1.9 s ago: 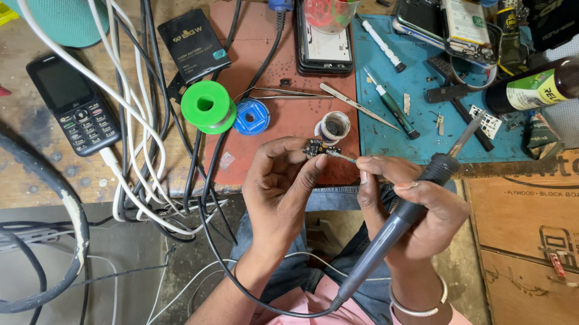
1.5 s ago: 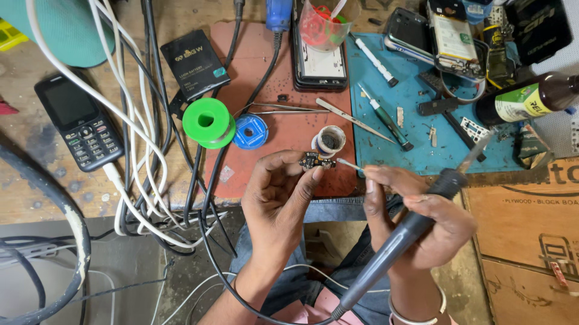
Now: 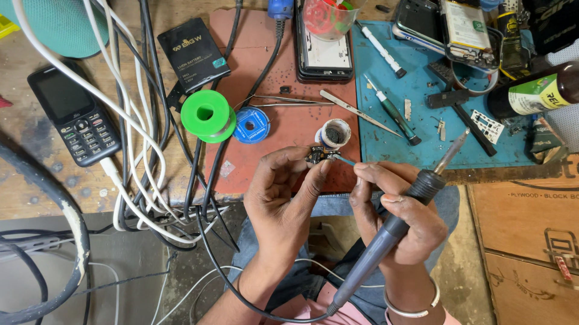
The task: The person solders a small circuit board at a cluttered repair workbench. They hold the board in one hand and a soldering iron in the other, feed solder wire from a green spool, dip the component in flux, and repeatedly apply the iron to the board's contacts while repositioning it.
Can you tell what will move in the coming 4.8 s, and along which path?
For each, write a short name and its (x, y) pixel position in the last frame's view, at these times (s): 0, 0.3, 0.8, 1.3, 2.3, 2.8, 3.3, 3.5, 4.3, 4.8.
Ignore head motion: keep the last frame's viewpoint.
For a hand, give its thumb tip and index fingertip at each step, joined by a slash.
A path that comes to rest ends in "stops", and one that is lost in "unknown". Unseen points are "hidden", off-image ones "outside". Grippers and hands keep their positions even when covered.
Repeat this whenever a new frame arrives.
small black circuit board: (320, 154) (319, 154) (298, 169) (292, 181) stops
grey soldering iron: (398, 224) (406, 226) (376, 176) (381, 237) (381, 228) (378, 229) (380, 232) stops
thin blue flux applicator stick: (346, 161) (348, 160) (341, 135) stops
left hand: (322, 171)/(306, 151) (320, 172)/(305, 151) (294, 183)/(284, 161) (288, 193)/(274, 175) (287, 195)/(271, 177) stops
right hand: (351, 187)/(390, 188) (359, 179)/(398, 191) (359, 146)/(381, 149) (341, 215)/(354, 197) (341, 218)/(353, 197) (342, 223)/(353, 198) (341, 219)/(352, 198) (339, 221)/(350, 199) stops

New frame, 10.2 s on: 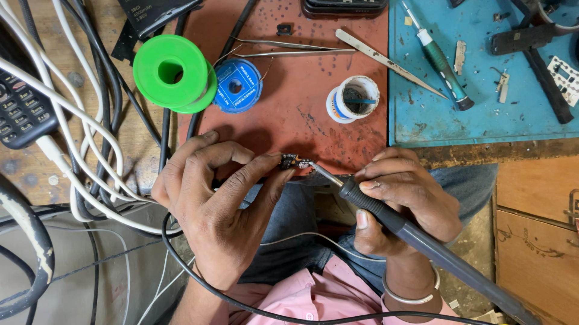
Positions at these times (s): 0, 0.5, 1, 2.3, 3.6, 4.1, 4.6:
small black circuit board: (294, 162) (294, 163) (294, 163) (299, 162) (304, 171) stops
grey soldering iron: (405, 229) (405, 230) (405, 232) (513, 210) (414, 240) stops
left hand: (287, 176)/(272, 154) (287, 176)/(270, 156) (288, 176)/(272, 157) (289, 174)/(270, 152) (297, 186)/(281, 165) stops

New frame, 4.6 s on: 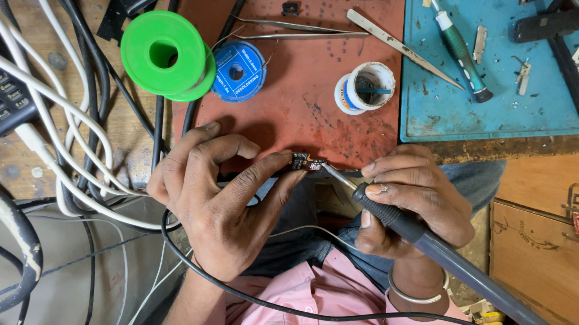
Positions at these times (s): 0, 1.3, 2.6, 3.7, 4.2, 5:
grey soldering iron: (423, 238) (424, 240) (430, 239) (427, 247) (441, 246) (415, 249)
right hand: (359, 215)/(383, 192) (364, 210)/(384, 191) (372, 210)/(391, 186) (368, 216)/(383, 201) (391, 215)/(407, 194) (363, 214)/(379, 196)

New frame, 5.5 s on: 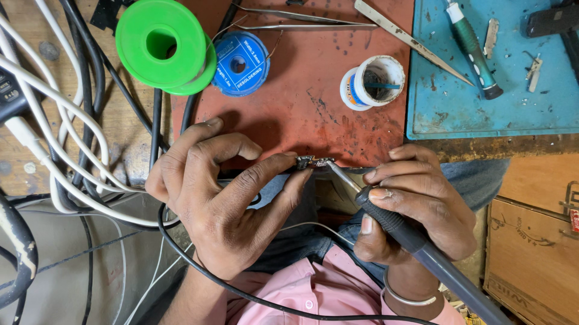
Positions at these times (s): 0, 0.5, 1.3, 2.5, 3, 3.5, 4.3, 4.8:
small black circuit board: (313, 162) (312, 162) (312, 163) (298, 143) (304, 137) (311, 141) (317, 138) (318, 137)
grey soldering iron: (422, 247) (419, 248) (417, 248) (449, 231) (448, 228) (447, 231) (434, 198) (425, 196)
left hand: (304, 177)/(285, 159) (305, 177)/(285, 156) (306, 177)/(285, 156) (280, 146)/(290, 110) (297, 167)/(279, 142) (255, 160)/(259, 123) (308, 180)/(288, 159) (314, 175)/(290, 157)
right hand: (369, 209)/(383, 193) (367, 208)/(382, 193) (366, 210)/(380, 196) (419, 199)/(455, 172) (417, 190)/(448, 163) (415, 192)/(447, 167) (365, 176)/(383, 153) (352, 186)/(378, 153)

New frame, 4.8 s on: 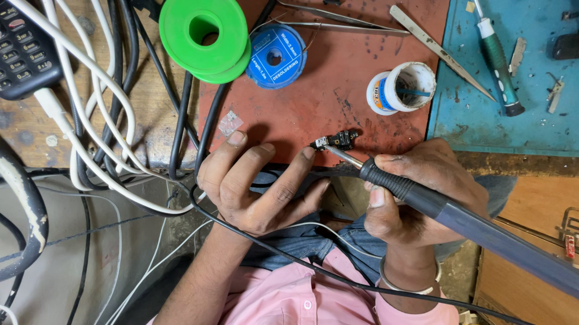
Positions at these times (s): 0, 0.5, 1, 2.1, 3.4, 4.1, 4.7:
grey soldering iron: (442, 209) (441, 208) (437, 209) (452, 210) (398, 190) (382, 188) (439, 220)
blue desoldering wick spool: (275, 57) (275, 57) (275, 57) (275, 57) (275, 57) (257, 214) (304, 189)
left hand: (326, 178)/(306, 158) (326, 179)/(306, 157) (325, 180)/(305, 155) (326, 187)/(303, 156) (289, 123)/(282, 96) (271, 204)/(251, 190) (309, 204)/(317, 161)
right hand: (370, 192)/(397, 161) (369, 193)/(396, 164) (368, 184)/(388, 161) (387, 188)/(406, 161) (354, 148)/(383, 143) (333, 141)/(361, 133) (394, 181)/(425, 152)

